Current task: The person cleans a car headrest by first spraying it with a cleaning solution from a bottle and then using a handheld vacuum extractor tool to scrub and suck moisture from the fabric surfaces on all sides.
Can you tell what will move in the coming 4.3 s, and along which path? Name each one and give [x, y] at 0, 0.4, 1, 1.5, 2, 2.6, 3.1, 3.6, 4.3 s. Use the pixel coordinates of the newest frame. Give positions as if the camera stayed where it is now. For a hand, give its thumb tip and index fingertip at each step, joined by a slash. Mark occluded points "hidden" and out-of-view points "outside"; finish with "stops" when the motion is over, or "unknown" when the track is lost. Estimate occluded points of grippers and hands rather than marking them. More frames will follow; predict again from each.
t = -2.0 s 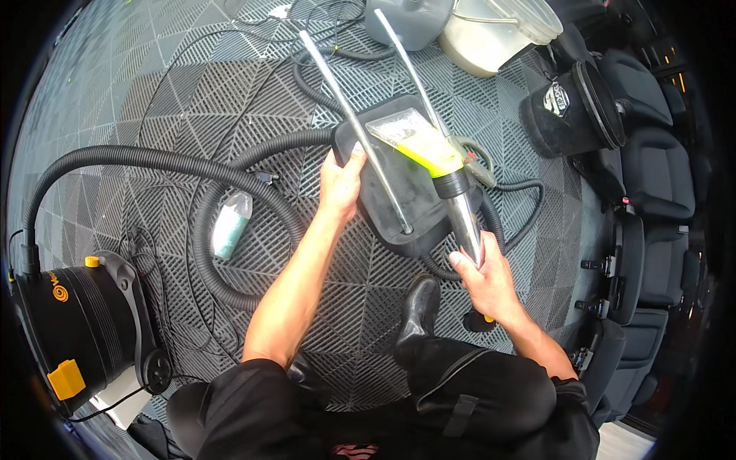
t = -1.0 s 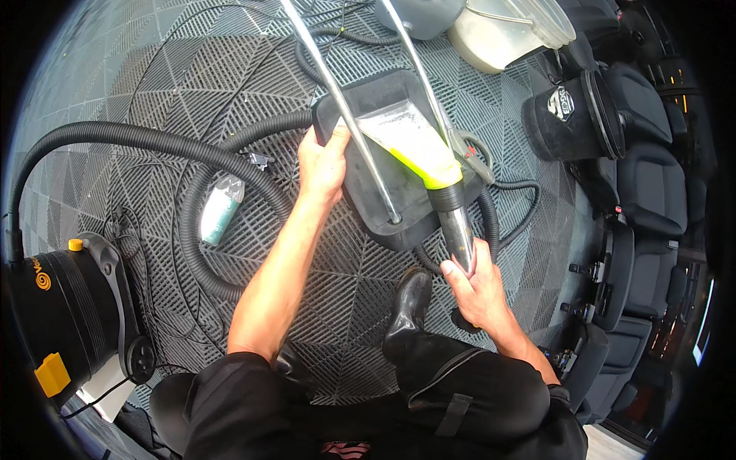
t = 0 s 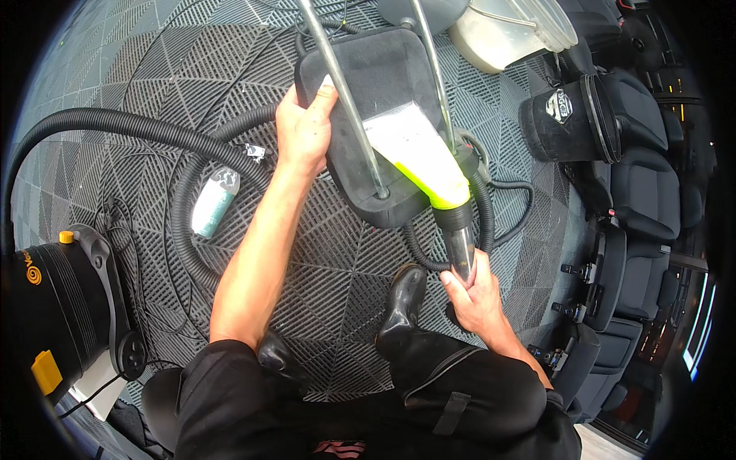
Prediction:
black car headrest with metal rods: [374, 121] [367, 105] [356, 98] [365, 89] [346, 96] [337, 94] [352, 85] [377, 81] [405, 83]
clear and neon-yellow vacuum extractor nozzle: [434, 175] [431, 185] [416, 172] [411, 163] [411, 163] [411, 163] [411, 163] [411, 163] [440, 166]
translucent spray bottle: [215, 202] [215, 202] [215, 202] [215, 202] [208, 197] [325, 312] [317, 251] stops
left hand: [334, 73]/[337, 75] [330, 57]/[327, 55] [334, 53]/[322, 46] [355, 44]/[335, 31] [332, 60]/[315, 53] [319, 49]/[306, 45] [331, 32]/[320, 31] [360, 31]/[346, 26] [393, 37]/[375, 27]
right hand: [444, 277]/[463, 251] [443, 282]/[462, 256] [444, 280]/[467, 229] [231, 240]/[235, 225] [193, 199]/[215, 191] [331, 323]/[288, 283] [308, 269]/[311, 239] [447, 243]/[477, 181] [448, 213]/[462, 166]

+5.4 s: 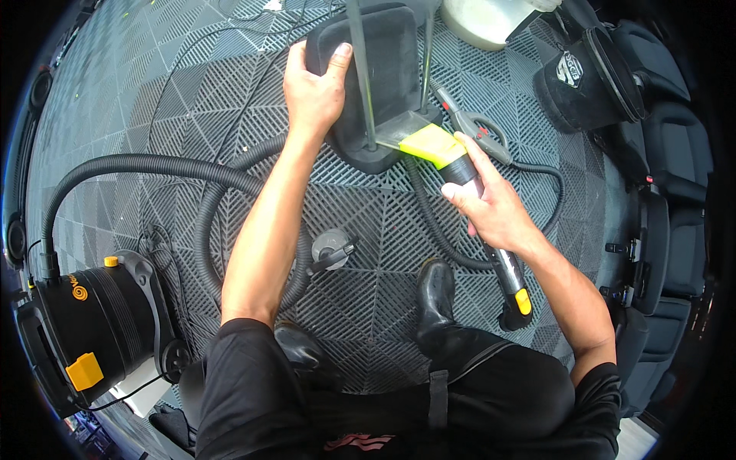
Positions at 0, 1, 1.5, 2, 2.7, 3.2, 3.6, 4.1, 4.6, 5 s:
black car headrest with metal rods: [371, 83] [355, 78] [378, 107] [369, 99] [367, 103] [369, 92] [341, 76] [338, 89] [313, 103] [309, 105]
clear and neon-yellow vacuum extractor nozzle: [432, 145] [463, 169] [451, 170] [510, 169] [501, 167] [540, 177] [503, 177] [487, 203] [522, 207] [522, 214]
left hand: [348, 47]/[329, 43] [301, 38]/[295, 42] [333, 88]/[346, 83] [308, 79]/[322, 74] [321, 96]/[334, 88] [325, 88]/[324, 78] [287, 82]/[286, 64] [285, 93]/[277, 81] [249, 111]/[272, 91] [241, 112]/[268, 79]
right hand: [447, 193]/[461, 140] [477, 228]/[501, 158] [471, 234]/[490, 154] [514, 229]/[549, 162] [501, 225]/[541, 159] [531, 234]/[564, 179] [500, 232]/[540, 179] [469, 235]/[499, 148] [494, 255]/[521, 154] [497, 286]/[510, 161]

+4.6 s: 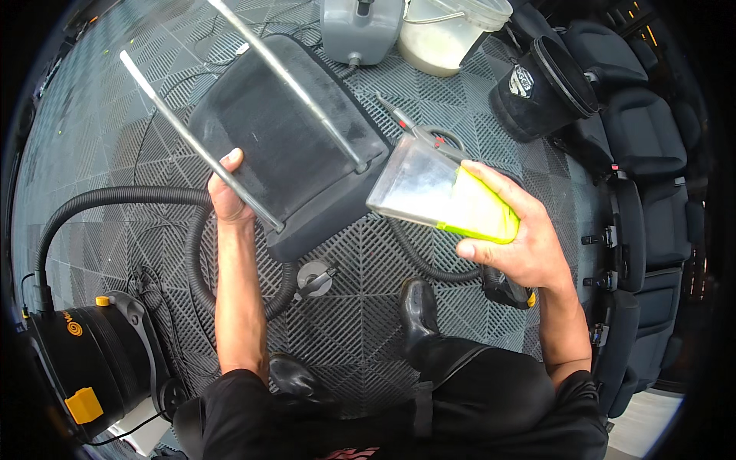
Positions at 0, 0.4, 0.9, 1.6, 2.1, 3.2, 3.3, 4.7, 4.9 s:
black car headrest with metal rods: [287, 144] [285, 146] [311, 151] [323, 181] [323, 203] [331, 251] [332, 249] [300, 192] [298, 182]
clear and neon-yellow vacuum extractor nozzle: [471, 208] [468, 212] [464, 222] [452, 228] [453, 231] [481, 161] [480, 162] [423, 185] [421, 184]
left hand: [233, 153]/[251, 134] [226, 155]/[247, 123] [269, 152]/[301, 142] [293, 167]/[318, 166] [291, 180]/[311, 174] [305, 203]/[320, 186] [305, 206]/[323, 188] [279, 146]/[324, 133] [274, 141]/[319, 128]
right hand: [456, 254]/[468, 166] [461, 277]/[457, 173] [455, 281]/[460, 177] [446, 276]/[446, 190] [460, 254]/[446, 192] [483, 192]/[475, 133] [484, 192]/[475, 133] [438, 211]/[422, 137] [436, 212]/[418, 138]

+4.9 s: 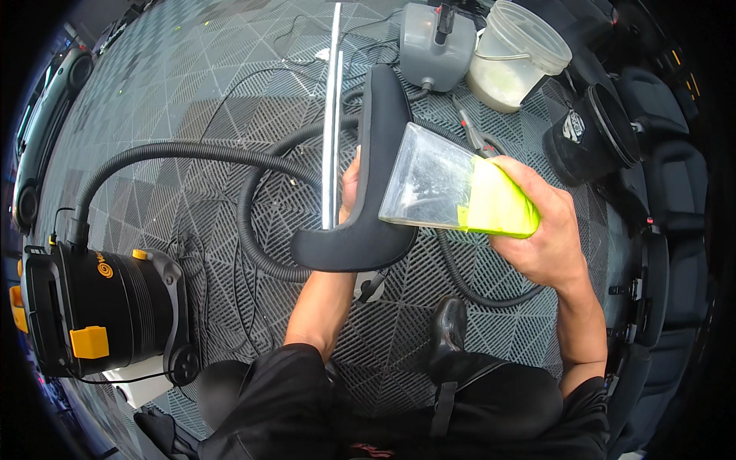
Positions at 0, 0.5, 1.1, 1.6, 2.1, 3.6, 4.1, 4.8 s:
black car headrest with metal rods: [374, 184] [359, 144] [355, 141] [353, 169] [344, 180] [319, 173] [307, 170] [304, 165]
clear and neon-yellow vacuum extractor nozzle: [488, 199] [484, 199] [486, 206] [489, 197] [474, 133] [465, 133] [471, 144] [482, 154]
left hand: [358, 144]/[401, 141] [339, 141]/[377, 126] [312, 142]/[361, 130] [383, 150]/[426, 146] [384, 151]/[449, 169] [376, 155]/[434, 186] [366, 154]/[424, 186] [358, 159]/[385, 214]
right hand: [495, 225]/[492, 161] [497, 223]/[492, 159] [491, 231]/[489, 166] [495, 223]/[486, 153] [482, 164]/[473, 97] [472, 154]/[467, 106] [472, 167]/[472, 119] [486, 177]/[486, 125]

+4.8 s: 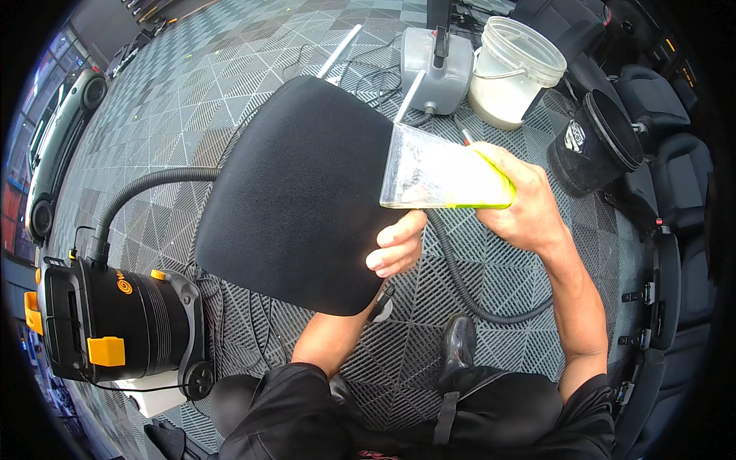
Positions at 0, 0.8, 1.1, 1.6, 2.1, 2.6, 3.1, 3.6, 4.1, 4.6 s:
black car headrest with metal rods: [305, 198] [302, 207] [314, 209] [295, 199] [292, 199] [279, 205] [275, 210] [293, 212] [309, 213] [293, 214]
clear and neon-yellow vacuum extractor nozzle: [469, 177] [412, 140] [376, 136] [408, 171] [434, 190] [435, 209] [442, 227] [415, 209] [402, 206] [415, 223]
left hand: [352, 190]/[378, 238] [341, 186]/[379, 187] [350, 183]/[394, 180] [347, 179]/[392, 184] [348, 184]/[388, 193] [359, 185]/[378, 169] [349, 169]/[349, 176] unknown
right hand: [475, 198]/[471, 149] [419, 169]/[411, 104] [384, 166]/[375, 112] [425, 189]/[407, 134] [444, 211]/[432, 149] [446, 228]/[436, 168] [451, 243]/[439, 190] [440, 235]/[400, 157] [433, 228]/[388, 157] [430, 242]/[402, 181]

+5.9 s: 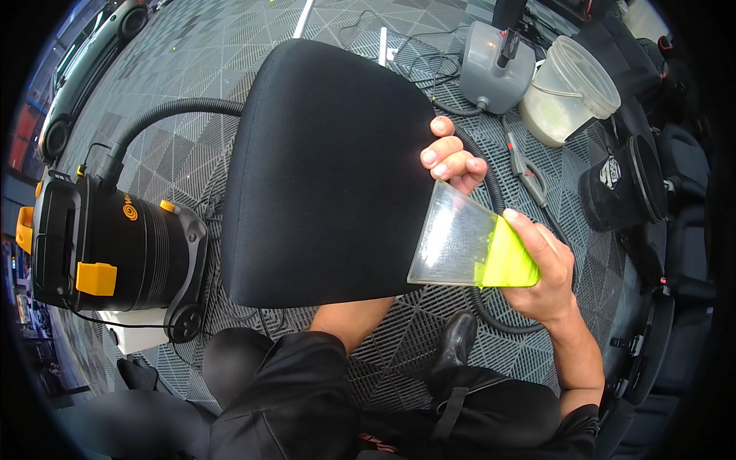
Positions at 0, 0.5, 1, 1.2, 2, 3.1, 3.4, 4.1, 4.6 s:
black car headrest with metal rods: [328, 178] [334, 181] [339, 167] [350, 175] [352, 174] [366, 114] [391, 107] [420, 107] [423, 100]
clear and neon-yellow vacuum extractor nozzle: [501, 254] [509, 256] [512, 238] [486, 196] [468, 215] [482, 183] [478, 163] [488, 156] [492, 161]
left hand: [417, 137]/[435, 129] [415, 137]/[432, 131] [380, 133]/[394, 127] [393, 150]/[411, 142] [410, 155]/[428, 148] [388, 125]/[384, 111] [364, 122]/[382, 110] [381, 132]/[398, 120] [377, 124]/[404, 112]
right hand: [501, 261]/[508, 210] [505, 264]/[514, 211] [511, 248]/[513, 191] [494, 220]/[489, 145] [477, 231]/[470, 171] [502, 200]/[496, 140] [493, 183]/[486, 118] [480, 188]/[491, 113] [480, 211]/[491, 163]

